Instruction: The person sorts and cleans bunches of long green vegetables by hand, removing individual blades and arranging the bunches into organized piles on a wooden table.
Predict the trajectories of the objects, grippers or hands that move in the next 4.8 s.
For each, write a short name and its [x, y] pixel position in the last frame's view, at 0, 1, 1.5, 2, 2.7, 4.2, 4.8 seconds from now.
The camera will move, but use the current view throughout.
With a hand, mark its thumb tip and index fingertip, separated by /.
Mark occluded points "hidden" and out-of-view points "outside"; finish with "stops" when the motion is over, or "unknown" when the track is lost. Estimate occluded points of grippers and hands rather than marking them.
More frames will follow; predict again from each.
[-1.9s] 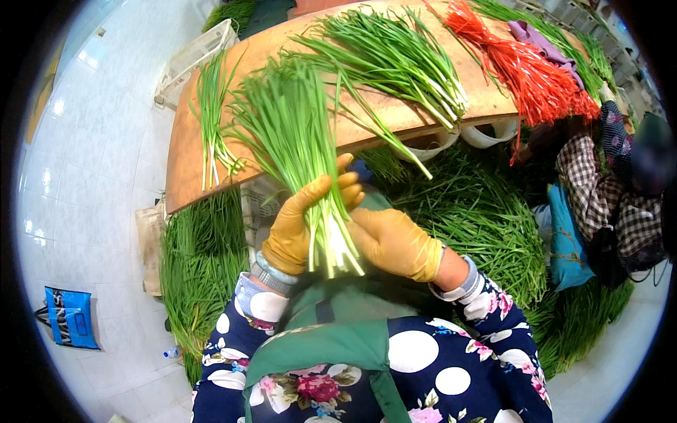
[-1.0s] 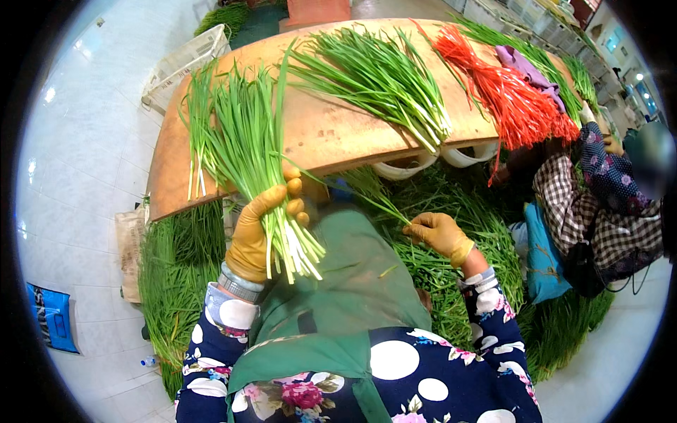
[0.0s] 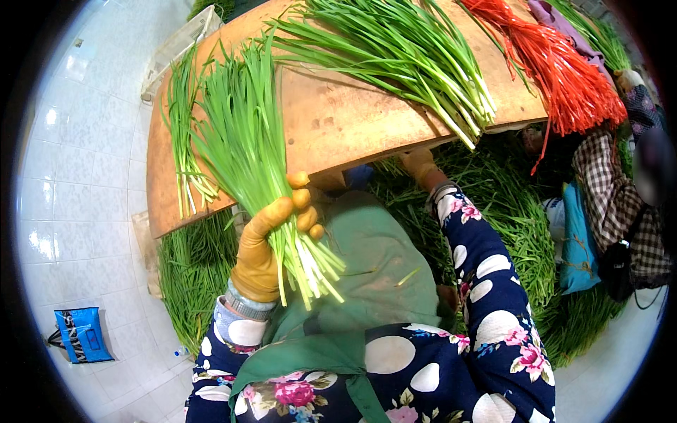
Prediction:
large bunch of green chives: [257, 169] [249, 171] [264, 184] [277, 178] [246, 190] [266, 189] [257, 195]
left hand: [282, 203]/[301, 179] [273, 194]/[301, 169] [309, 211]/[323, 192] [328, 207]/[339, 200] [281, 230]/[301, 193] [311, 223]/[326, 208] [298, 219]/[322, 199]
right hand: [392, 152]/[396, 147] [464, 170]/[461, 151] [388, 216]/[394, 210] [375, 238]/[379, 237] [466, 84]/[478, 90] [406, 285]/[411, 285] [361, 216]/[374, 210]

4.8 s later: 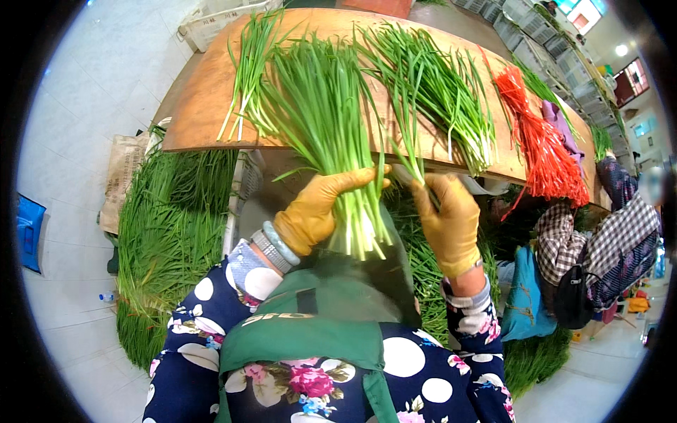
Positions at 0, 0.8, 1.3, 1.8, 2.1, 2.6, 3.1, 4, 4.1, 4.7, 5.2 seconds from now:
large bunch of green chives: [333, 143] [325, 143] [311, 125] [318, 133] [329, 135] [327, 134] [281, 120] [365, 104] [405, 113] outside outside
single chive stalk: hidden [451, 134] [451, 134] [451, 134] [451, 134] [451, 134] [394, 189] hidden hidden hidden hidden
left hand: [368, 173]/[382, 169] [369, 174]/[377, 176] [347, 155]/[356, 142] [352, 169]/[369, 163] [352, 171]/[367, 171] [349, 161]/[366, 153] [301, 152]/[330, 129] [383, 216]/[384, 179] [398, 234]/[406, 186] [415, 91]/[422, 52] [385, 64]/[396, 41]
right hand: [416, 188]/[427, 187] [436, 265]/[441, 259] [411, 226]/[417, 229] [384, 185]/[391, 188] [385, 240]/[393, 242] [439, 173]/[449, 174] [416, 239]/[417, 239] [403, 252]/[395, 205] [399, 261]/[391, 188] outside outside

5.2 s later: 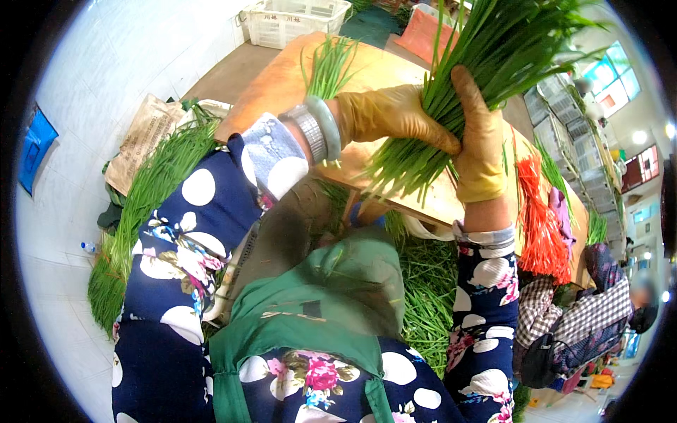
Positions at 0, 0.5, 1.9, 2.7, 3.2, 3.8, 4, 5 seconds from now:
large bunch of green chives: [471, 85] [296, 87] [301, 172] [309, 155] [316, 155] [336, 163] [341, 152] [293, 146]
left hand: [455, 152]/[464, 130] [313, 83]/[331, 83] [311, 175]/[333, 164] [324, 158]/[330, 127] [337, 171]/[347, 151] [326, 182]/[357, 157] [326, 159]/[363, 142] [291, 147]/[316, 139]
right hand: [457, 73]/[455, 59] [297, 43]/[312, 53] [326, 218]/[330, 220] [441, 219]/[413, 181] [377, 229]/[378, 204] [359, 262]/[364, 251] [390, 276]/[386, 257] [522, 193]/[523, 200]

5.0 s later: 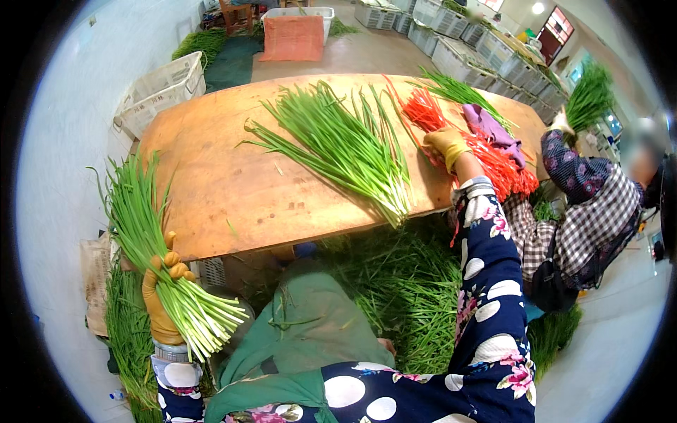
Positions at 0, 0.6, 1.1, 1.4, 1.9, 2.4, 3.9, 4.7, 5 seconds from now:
large bunch of green chives: [157, 257] [156, 261] [149, 267] [130, 279] [130, 302] [136, 306] [135, 270] [197, 176] [202, 192]
red plastic tie: hidden hidden [436, 123] [318, 132] [203, 184] [192, 190] stops
left hand: [153, 260]/[172, 236] [153, 262]/[172, 239] [145, 265]/[163, 241] [123, 278]/[140, 251] [126, 303]/[138, 280] [128, 305]/[142, 280] [133, 283]/[149, 263] [181, 160]/[182, 162] [181, 179]/[183, 179]
right hand: [424, 136]/[429, 141] [405, 133]/[416, 140] [444, 99]/[443, 104] [318, 133]/[308, 130] [191, 180]/[186, 191] [216, 224]/[212, 214] [186, 188]/[186, 169] [190, 118]/[192, 123] [188, 136]/[194, 137]

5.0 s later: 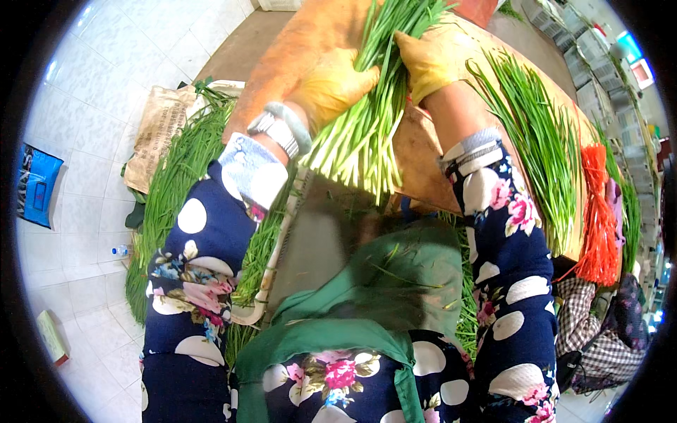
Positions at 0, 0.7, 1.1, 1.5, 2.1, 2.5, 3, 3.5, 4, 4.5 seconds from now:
large bunch of green chives: [376, 95] [361, 93] [371, 77] stops
red plastic tie: [417, 101] [417, 101] [429, 102] [424, 121] [407, 108] [435, 124] stops
small handful of green chives: hidden hidden hidden hidden hidden hidden [545, 239] [541, 176] [511, 199] [530, 172]
left hand: [380, 71]/[368, 70] [335, 54]/[328, 75] [295, 96]/[307, 83] [294, 81]/[314, 69] [278, 85]/[296, 71] [288, 140]/[303, 127] [516, 257]/[509, 248] [537, 189]/[550, 200] [528, 222]/[528, 223] [531, 193]/[527, 206]
right hand: [390, 28]/[389, 32] [439, 68]/[433, 68] [444, 110]/[441, 103] [444, 125]/[444, 124] [442, 134]/[452, 123] [567, 225]/[567, 232] [536, 268]/[537, 261] [556, 265]/[553, 264] [562, 243]/[558, 241] [520, 324]/[512, 329]

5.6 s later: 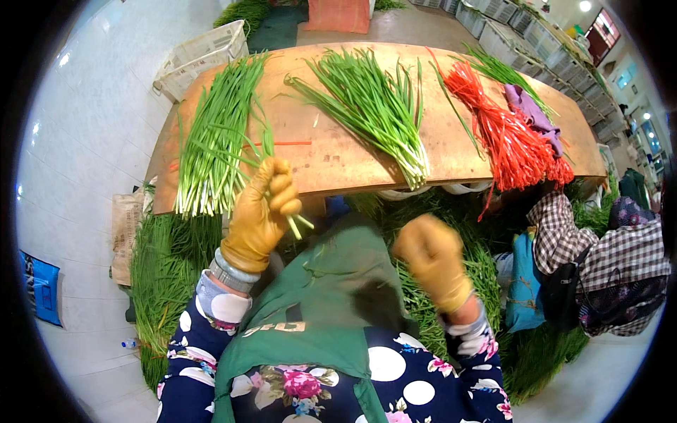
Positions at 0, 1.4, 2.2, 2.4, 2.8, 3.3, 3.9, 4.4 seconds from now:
small handful of green chives: [267, 159] [266, 174] [269, 181] [290, 187] [302, 197] [295, 193] [248, 170] [279, 185]
left hand: [263, 162]/[280, 172] [286, 185]/[313, 178] [279, 185]/[308, 182] [312, 204]/[330, 198] [326, 225]/[335, 218] [318, 223]/[331, 218] [285, 194]/[315, 185] [305, 208]/[329, 205]
right hand: [403, 231]/[405, 235] [411, 156]/[414, 159] [400, 165]/[413, 171] [383, 215]/[389, 215] [342, 243]/[343, 244] [415, 287]/[424, 286] [394, 163]/[405, 171] [365, 229]/[370, 227]

